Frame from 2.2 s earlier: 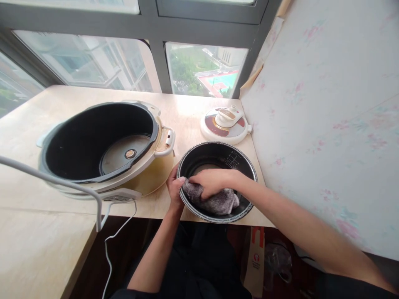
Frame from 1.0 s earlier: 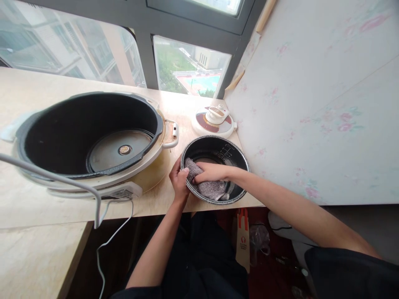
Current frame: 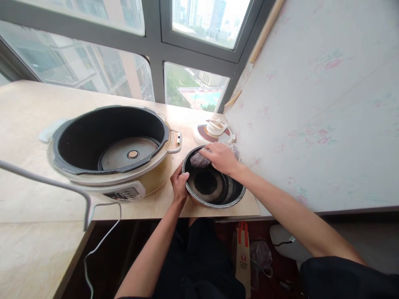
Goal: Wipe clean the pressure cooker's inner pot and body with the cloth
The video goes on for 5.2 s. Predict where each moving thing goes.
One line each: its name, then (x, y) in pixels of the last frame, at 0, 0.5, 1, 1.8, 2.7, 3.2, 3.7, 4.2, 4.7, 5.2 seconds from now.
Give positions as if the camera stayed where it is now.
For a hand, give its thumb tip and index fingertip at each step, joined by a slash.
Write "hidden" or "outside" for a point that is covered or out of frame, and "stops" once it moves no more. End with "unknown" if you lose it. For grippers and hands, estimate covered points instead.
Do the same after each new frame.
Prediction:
gold inner pot with black lining: (214, 176) (214, 177) (215, 176) (217, 177) (218, 178) (216, 176) (216, 183) (214, 192) (213, 188) (213, 182)
gray-purple cloth: (207, 158) (204, 189) (217, 179) (202, 181) (278, 180) (264, 212) (237, 204) (254, 185) (249, 202) (243, 196)
left hand: (188, 173)/(192, 162) (188, 173)/(193, 166) (189, 173)/(195, 164) (182, 167)/(188, 157) (191, 176)/(187, 160) (225, 207)/(217, 207) (224, 193)/(216, 202) (208, 184)/(190, 205) (202, 168)/(192, 190) (200, 163)/(191, 183)
right hand: (211, 156)/(201, 153) (202, 191)/(194, 183) (213, 168)/(213, 160) (194, 173)/(191, 153) (289, 174)/(295, 166) (270, 214)/(276, 206) (229, 216)/(244, 197) (256, 183)/(256, 173) (244, 206)/(262, 192) (243, 201)/(256, 183)

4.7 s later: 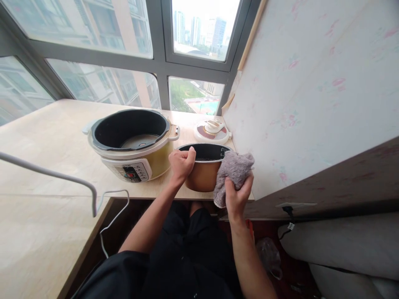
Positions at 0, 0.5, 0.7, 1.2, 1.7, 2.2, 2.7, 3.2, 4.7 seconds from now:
gray-purple cloth: (232, 174) (227, 170) (241, 168) (239, 169) (242, 174) (239, 179) (237, 184) (231, 172) (238, 165)
left hand: (192, 148)/(186, 166) (192, 146)/(185, 161) (190, 149)/(186, 166) (189, 163)/(180, 178) (190, 167)/(182, 178) (208, 177)/(210, 169) (213, 184)/(211, 186) (195, 168)/(196, 169) (196, 160)/(197, 164)
right hand: (228, 178)/(243, 166) (226, 173)/(237, 159) (241, 164)/(242, 159) (240, 157)/(230, 161) (234, 169)/(238, 165) (234, 170)/(240, 170) (233, 178)/(242, 175) (222, 173)/(233, 160) (233, 167)/(236, 158)

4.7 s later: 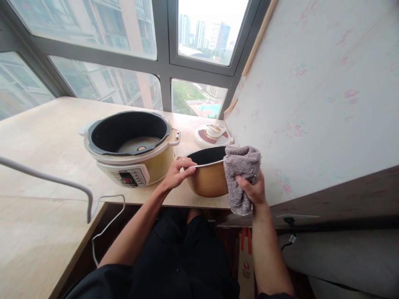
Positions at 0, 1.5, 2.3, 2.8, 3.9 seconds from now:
gold inner pot with black lining: (209, 172) (197, 172) (208, 174) (207, 175) (211, 180)
gray-purple cloth: (241, 175) (210, 189) (243, 181) (227, 186) (241, 180)
left hand: (197, 169)/(197, 171) (190, 151)/(180, 172) (184, 147)/(184, 168) (188, 148)/(183, 164) (178, 149)/(186, 166)
right hand: (235, 176)/(238, 167) (204, 187)/(215, 173) (239, 175)/(243, 170) (219, 188)/(229, 177) (236, 180)/(238, 162)

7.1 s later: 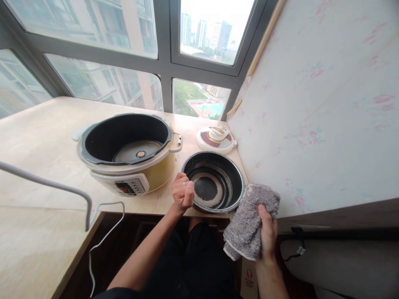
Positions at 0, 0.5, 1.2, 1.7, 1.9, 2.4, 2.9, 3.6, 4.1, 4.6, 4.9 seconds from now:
gray-purple cloth: (251, 220) (250, 179) (193, 177) (208, 194) (213, 195) (213, 171) (212, 184) (212, 172) (197, 187) (205, 179) (210, 175)
left hand: (192, 183)/(191, 200) (193, 180)/(182, 161) (177, 175)/(183, 163) (186, 176)/(183, 165) (188, 178)/(183, 164) (190, 180)/(186, 163) stops
right hand: (261, 204)/(258, 202) (259, 156)/(243, 156) (187, 173)/(188, 165) (211, 198)/(203, 194) (219, 201)/(211, 197) (198, 172)/(197, 171) (212, 201)/(204, 204) (210, 181)/(204, 181) (201, 189)/(195, 185) unknown

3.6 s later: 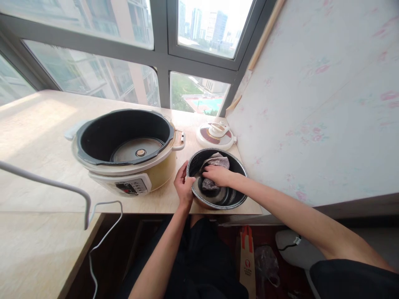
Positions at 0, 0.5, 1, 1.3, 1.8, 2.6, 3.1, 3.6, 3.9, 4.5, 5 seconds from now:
gray-purple cloth: (214, 169) (200, 184) (208, 177) (213, 172) (204, 181) (220, 161) (201, 167) (216, 190) (210, 172) (212, 177) (285, 196)
left hand: (193, 178)/(188, 162) (192, 176)/(187, 163) (193, 176)/(188, 163) (192, 175)/(188, 163) (187, 178)/(187, 163) (191, 177)/(188, 163) (190, 177)/(188, 163) (191, 177)/(189, 163) (190, 177)/(188, 163) (189, 176)/(188, 164) (236, 208)/(222, 208)
right hand: (211, 179)/(206, 178) (203, 187)/(197, 182) unknown

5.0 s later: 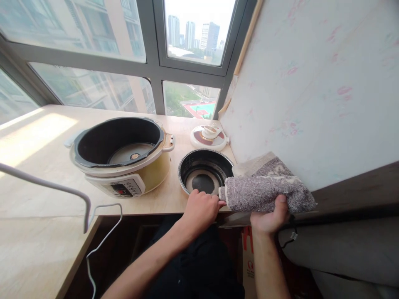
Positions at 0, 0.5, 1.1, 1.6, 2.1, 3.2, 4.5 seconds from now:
gold inner pot with black lining: (207, 175) (205, 177) (215, 182) (211, 171) (215, 167) (230, 165) (233, 164)
gray-purple cloth: (268, 189) (282, 207) (249, 182) (237, 198) (247, 177) (249, 219) (249, 219)
left hand: (225, 204)/(213, 205) (215, 166)/(201, 177) (188, 158)/(193, 169) (180, 157)/(185, 163) (188, 152)/(187, 171) (243, 179)/(235, 178) (236, 181)/(233, 185)
right hand: (279, 195)/(286, 182) (292, 209)/(302, 201) (236, 191)/(249, 173) (231, 192)/(238, 185) (248, 169)/(251, 165) (268, 198)/(263, 197) (271, 203)/(258, 197)

